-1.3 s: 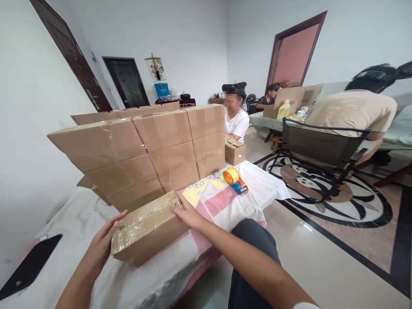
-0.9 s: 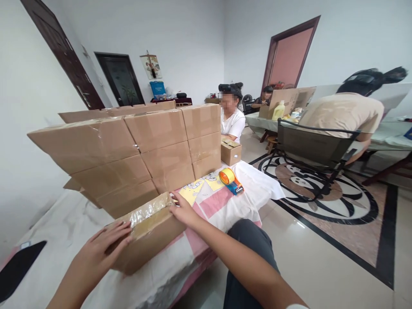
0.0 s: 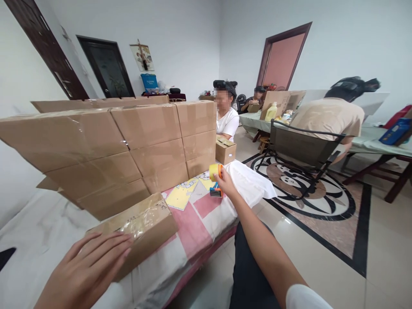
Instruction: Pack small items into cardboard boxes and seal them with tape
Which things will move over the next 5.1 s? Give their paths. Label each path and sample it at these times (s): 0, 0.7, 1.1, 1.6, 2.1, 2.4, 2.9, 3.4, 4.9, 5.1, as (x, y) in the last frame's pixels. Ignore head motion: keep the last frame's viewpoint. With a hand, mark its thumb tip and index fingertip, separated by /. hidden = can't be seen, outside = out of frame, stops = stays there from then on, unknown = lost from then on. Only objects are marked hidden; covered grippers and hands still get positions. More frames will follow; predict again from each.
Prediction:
cardboard box with shiny taped flaps: (136, 233) (128, 236) stops
orange and blue tape dispenser: (216, 179) (200, 229) (201, 235) (205, 219) (212, 198) (214, 198) (209, 201) (209, 203) (211, 210) (225, 191)
left hand: (121, 260)/(137, 248) (185, 228)/(184, 203) (191, 235)/(190, 209) (196, 229)/(195, 223) (207, 237)/(205, 257) (207, 234)/(208, 249) (203, 229)/(205, 243) (202, 228)/(200, 248) (205, 242)/(201, 252) (192, 240)/(193, 246)
right hand: (214, 174)/(216, 175) (205, 215)/(197, 216) (205, 219)/(189, 209) (212, 211)/(196, 207) (220, 188)/(210, 198) (229, 181)/(218, 184) (222, 183)/(213, 187) (220, 188)/(212, 191) (215, 194)/(216, 205) (231, 173)/(224, 178)

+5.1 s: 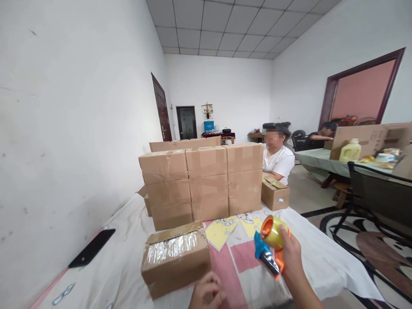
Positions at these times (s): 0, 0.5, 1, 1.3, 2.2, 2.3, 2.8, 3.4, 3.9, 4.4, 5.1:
orange and blue tape dispenser: (270, 245) (255, 244) (259, 234) stops
strip of clear tape: hidden (191, 254) (168, 236) (167, 227) (182, 233) (184, 231) (186, 232) hidden hidden hidden hidden
left hand: (223, 293)/(224, 305) (195, 257)/(197, 253) (163, 245)/(169, 238) (167, 246)/(169, 244) (183, 263)/(185, 235) (188, 269)/(190, 242) (191, 272)/(195, 248) (188, 259)/(198, 245) stops
right hand: (278, 222)/(269, 227) (247, 231)/(251, 234) (171, 233)/(175, 219) (162, 225)/(164, 230) (183, 229)/(188, 230) (183, 228)/(188, 228) (189, 230)/(191, 230) (233, 228)/(232, 229) (245, 237)/(242, 237) (230, 221)/(228, 222) (227, 224)/(229, 228)

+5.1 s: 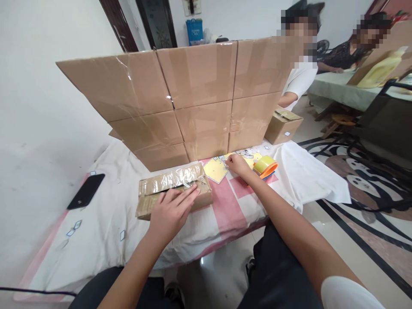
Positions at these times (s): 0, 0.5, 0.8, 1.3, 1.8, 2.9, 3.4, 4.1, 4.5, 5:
small blue-bordered label sticker: hidden hidden hidden (221, 154) (216, 212) (222, 207) (225, 195) (227, 179) (216, 193) (217, 186)
left hand: (191, 200)/(199, 190) (191, 200)/(199, 190) (191, 200)/(199, 190) (191, 201)/(198, 189) (213, 220)/(213, 217) (216, 218)/(215, 221) (217, 218)/(216, 223) unknown
right hand: (227, 162)/(229, 165) (228, 158)/(226, 161) (226, 161)/(223, 161) (219, 156)/(222, 160) (214, 215)/(218, 219) (221, 206)/(225, 214) (226, 193)/(229, 200) (231, 180)/(230, 176) (223, 193)/(218, 184) (226, 187)/(220, 186)

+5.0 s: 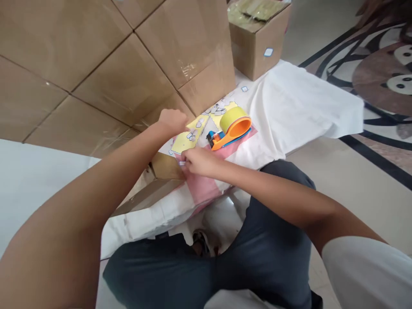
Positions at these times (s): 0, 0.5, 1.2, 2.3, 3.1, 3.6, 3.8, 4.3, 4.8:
cardboard box with shiny taped flaps: (154, 174) (147, 180) (149, 185) (150, 187) (149, 197) (177, 159) (234, 96) (302, 78) (286, 69)
small blue-bordered label sticker: (182, 163) (177, 167) (183, 182) (285, 73) stops
left hand: (191, 131)/(185, 126) (107, 181)/(118, 182) (114, 179)/(123, 180) (115, 180)/(125, 180) unknown
right hand: (189, 162)/(185, 162) (180, 167)/(179, 168) (180, 183)/(180, 185) (178, 183)/(175, 173) (178, 209)/(179, 186) (210, 215)/(223, 174) (263, 152)/(282, 127) (327, 93)/(342, 84) (309, 83)/(320, 70)

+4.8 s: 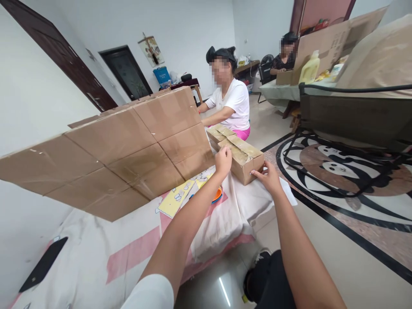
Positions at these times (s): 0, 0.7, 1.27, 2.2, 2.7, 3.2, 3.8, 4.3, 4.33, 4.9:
cardboard box with shiny taped flaps: (242, 159) (234, 148) stops
cardboard box with notched flaps: hidden hidden (75, 188) (37, 216) (35, 216) (1, 241) outside (76, 282) (80, 279) (46, 299)
green and white product carton: hidden hidden hidden (74, 203) hidden hidden (96, 260) (66, 246) (68, 230) (56, 266)
left hand: (227, 149)/(232, 147) (91, 227)/(98, 223) (88, 202)/(92, 191) (55, 222)/(61, 216) (54, 223)/(59, 218) outside outside (20, 296)/(50, 281) (24, 293)/(55, 278) outside
right hand: (250, 171)/(257, 164) (202, 167)/(210, 159) (74, 263)/(83, 254) unknown

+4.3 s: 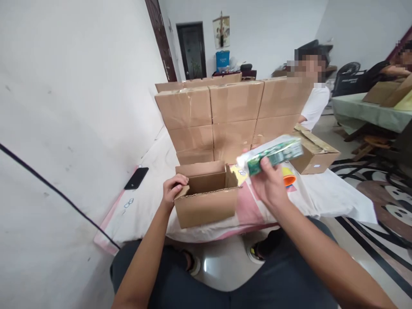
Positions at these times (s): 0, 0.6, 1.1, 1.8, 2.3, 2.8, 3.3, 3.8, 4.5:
cardboard box with notched flaps: (206, 195) (199, 196) (188, 199) (187, 207) (187, 206) (185, 212) (191, 206) (205, 209) (211, 202)
green and white product carton: (270, 155) (200, 179) (206, 196) (203, 220) (203, 215) (199, 221) (209, 212) (209, 212) hidden
left hand: (183, 186)/(186, 187) (174, 204)/(182, 197) (161, 204)/(170, 196) (165, 213)/(176, 204) (167, 214)/(178, 207) (167, 217)/(178, 210) (172, 202)/(164, 187) (180, 190)/(181, 190) (186, 188)/(187, 196)
right hand: (249, 169)/(249, 159) (196, 189)/(199, 175) (200, 190)/(208, 180) (209, 224)/(213, 218) (208, 217)/(204, 205) (202, 223)/(198, 215) (205, 176)/(201, 175) (228, 186)/(226, 177) (238, 198)/(241, 175)

